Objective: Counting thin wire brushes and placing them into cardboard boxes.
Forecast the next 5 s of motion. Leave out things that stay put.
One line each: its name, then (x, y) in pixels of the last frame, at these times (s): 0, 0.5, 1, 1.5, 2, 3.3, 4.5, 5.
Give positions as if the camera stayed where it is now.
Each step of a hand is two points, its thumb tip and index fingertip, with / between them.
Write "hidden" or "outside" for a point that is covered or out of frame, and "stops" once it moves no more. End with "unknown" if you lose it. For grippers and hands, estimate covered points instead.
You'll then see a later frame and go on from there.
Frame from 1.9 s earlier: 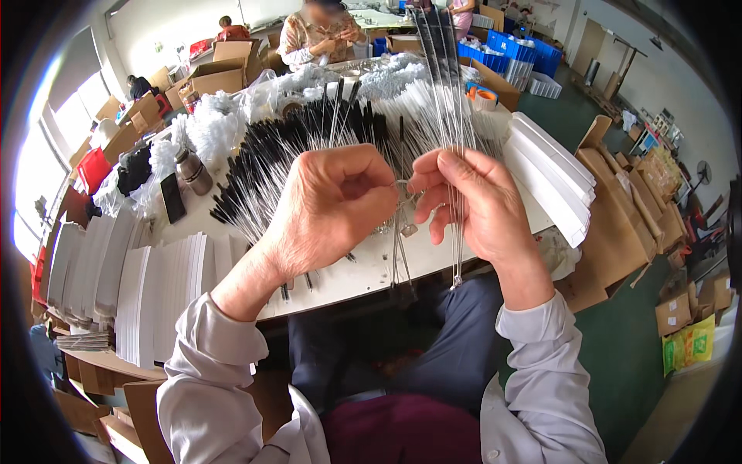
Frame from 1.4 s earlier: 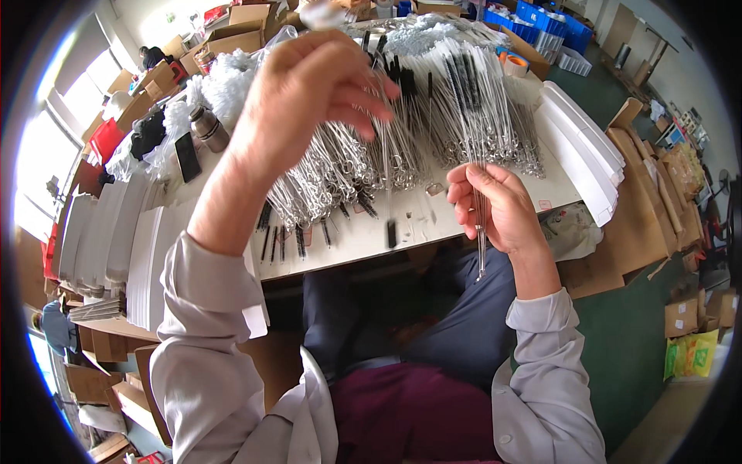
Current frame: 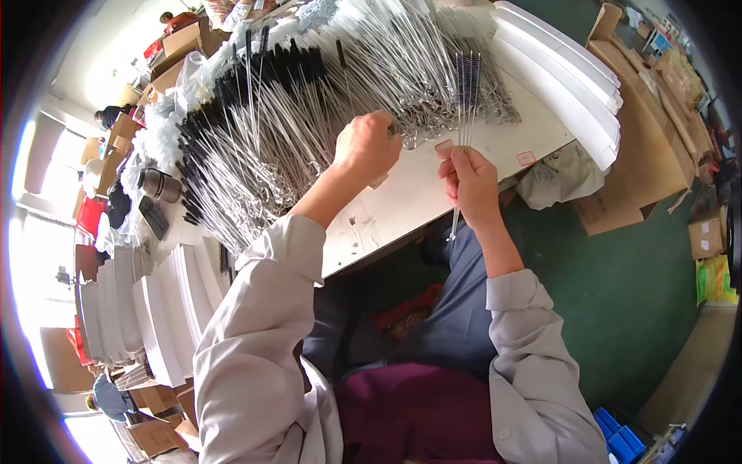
bunch of large black-bristled wire brushes: (464, 137) (469, 136) (467, 136) (464, 131) (419, 71) (342, 218) (352, 263) (344, 267)
ring of white-bristled wire brushes: hidden hidden (406, 60) (366, 30) (346, 39) (342, 256) (361, 271) (353, 274)
long white cardboard box: (213, 335) (213, 335) (213, 335) (213, 335) (213, 335) (213, 335) (213, 335) (225, 303)
left hand: (396, 139)/(387, 135) (413, 93)/(408, 91) (420, 90)/(418, 96) (367, 58)/(367, 63) (298, 6)/(313, 5) (257, 181)/(260, 189) (249, 277)/(239, 278) (250, 312)/(231, 317)
right hand: (454, 149)/(440, 158) (456, 152)/(442, 160) (454, 151)/(440, 157) (454, 139)/(439, 148) (409, 66)/(396, 75) (355, 237)/(344, 261) (361, 276)/(367, 298) (353, 277)/(361, 298)

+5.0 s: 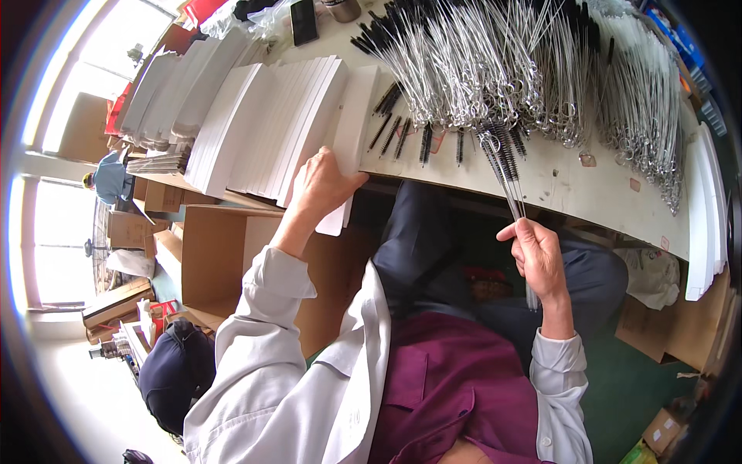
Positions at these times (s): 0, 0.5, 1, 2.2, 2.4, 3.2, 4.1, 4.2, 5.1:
bunch of large black-bristled wire brushes: (515, 203) (500, 213) (484, 235) hidden hidden hidden hidden hidden hidden
ring of white-bristled wire brushes: (518, 215) (503, 222) (488, 247) hidden hidden (526, 255) hidden hidden hidden
long white cardboard box: (349, 145) (334, 117) (360, 98) (432, 150) (459, 170) (452, 258) (456, 256) (454, 256) (464, 262)
left hand: (362, 172)/(332, 163) (346, 148)/(360, 135) (385, 100)/(389, 84) (468, 174)/(487, 177) (483, 270)/(485, 256) (474, 267)/(482, 242) (479, 264)/(484, 238) (479, 264)/(484, 239) (482, 272)/(477, 245)
right hand: (521, 218)/(502, 240) (516, 222)/(494, 246) (504, 258)/(494, 279) (502, 222)/(487, 224) (528, 233)/(516, 236) (562, 234)/(572, 235) (519, 245)/(525, 240) (517, 247)/(524, 242) (519, 255)/(525, 253)

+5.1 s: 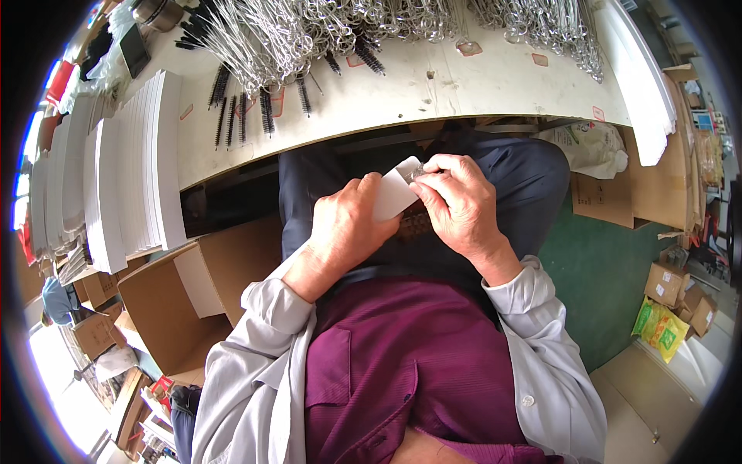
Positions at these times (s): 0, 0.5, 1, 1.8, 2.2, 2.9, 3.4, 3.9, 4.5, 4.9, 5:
long white cardboard box: (354, 220) (358, 220) (378, 204) (384, 202) (382, 207) (387, 213) (390, 215) (386, 208) (384, 208) (385, 202) (381, 200)
left hand: (393, 214)/(375, 188) (396, 216)/(379, 186) (397, 214)/(379, 176) (405, 212)/(391, 170) (402, 216)/(387, 176) (406, 217)/(386, 187) (407, 222)/(386, 196) (400, 218)/(380, 184) (397, 218)/(379, 181) (394, 212)/(375, 178) (386, 221)/(369, 187)
right hand: (423, 182)/(428, 177) (419, 179)/(429, 171) (413, 192)/(415, 175) (415, 192)/(412, 172) (399, 198)/(405, 195) (391, 195)/(396, 195) (402, 192)/(405, 200) (382, 216)/(391, 182) (385, 217)/(389, 178) (393, 198)/(387, 171) (406, 184)/(398, 158)

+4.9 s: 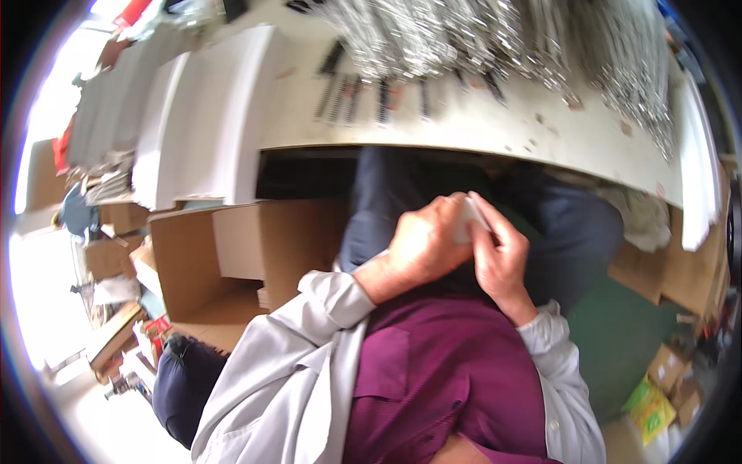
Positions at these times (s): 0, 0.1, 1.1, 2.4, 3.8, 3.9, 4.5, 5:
long white cardboard box: (466, 223) (464, 220) (162, 123) hidden hidden hidden hidden hidden
long white cardboard box: hidden hidden hidden (695, 160) (450, 164) (448, 163) (434, 163) (439, 167)
left hand: (470, 234)/(462, 197) (462, 241)/(455, 204) (191, 109)/(177, 107) (359, 117)/(361, 101) (487, 190)/(514, 137) (479, 183)/(506, 133) (473, 182)/(502, 139) (475, 188)/(503, 149)
right hand: (475, 221)/(476, 194) (492, 211)/(490, 185) (503, 130)/(502, 126) (681, 217)/(698, 209) (541, 202)/(554, 160) (547, 197)/(568, 166) (531, 188)/(537, 171) (551, 181)/(529, 184)

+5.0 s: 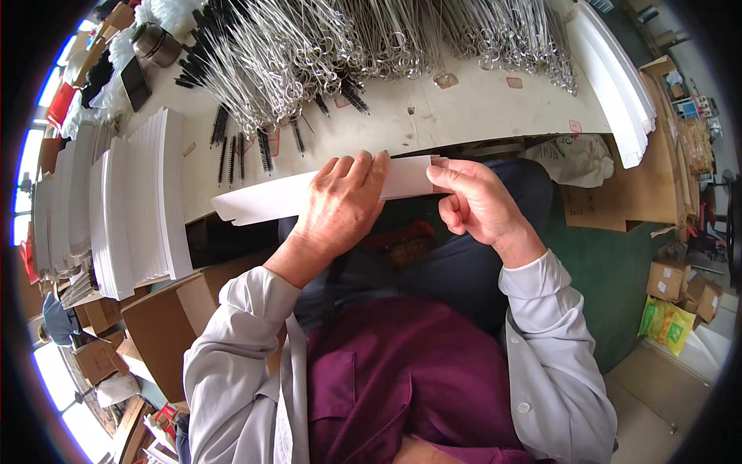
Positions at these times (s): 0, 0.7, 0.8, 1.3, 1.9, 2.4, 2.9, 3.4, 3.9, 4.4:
long white cardboard box: (328, 191) (330, 194) (329, 194) (341, 175) (357, 142) (363, 151) (367, 152) (364, 154) (364, 153) (374, 183)
left hand: (374, 198)/(383, 153) (384, 198)/(386, 153) (384, 198)/(386, 153) (366, 192)/(358, 139) (368, 162)/(355, 116) (367, 170)/(359, 129) (311, 193)/(311, 149) (309, 192)/(313, 153) (294, 196)/(297, 156) (292, 239)/(288, 196)
right hand: (434, 166)/(419, 176) (404, 193)/(400, 146) (405, 190)/(401, 144) (412, 178)/(402, 132) (423, 146)/(411, 110) (424, 158)/(410, 121) (435, 151)/(420, 112) (381, 181)/(371, 143) (428, 154)/(429, 111) (456, 162)/(443, 140)

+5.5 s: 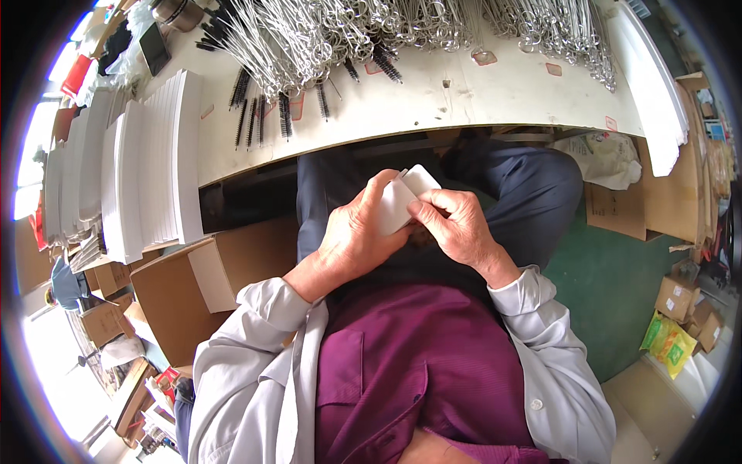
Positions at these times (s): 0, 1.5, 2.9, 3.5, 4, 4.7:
long white cardboard box: (392, 206) (395, 212) (399, 214) (395, 210) (222, 178) (223, 133)
left hand: (410, 225)/(395, 172) (412, 222)/(389, 180) (411, 225)/(395, 194) (403, 228)/(385, 187) (229, 117)/(201, 122) (272, 85)/(268, 82)
right hand: (411, 204)/(411, 208) (403, 199)/(402, 195) (399, 214)/(401, 189) (405, 195)/(401, 175) (428, 106)/(427, 98) (432, 104)/(431, 98)

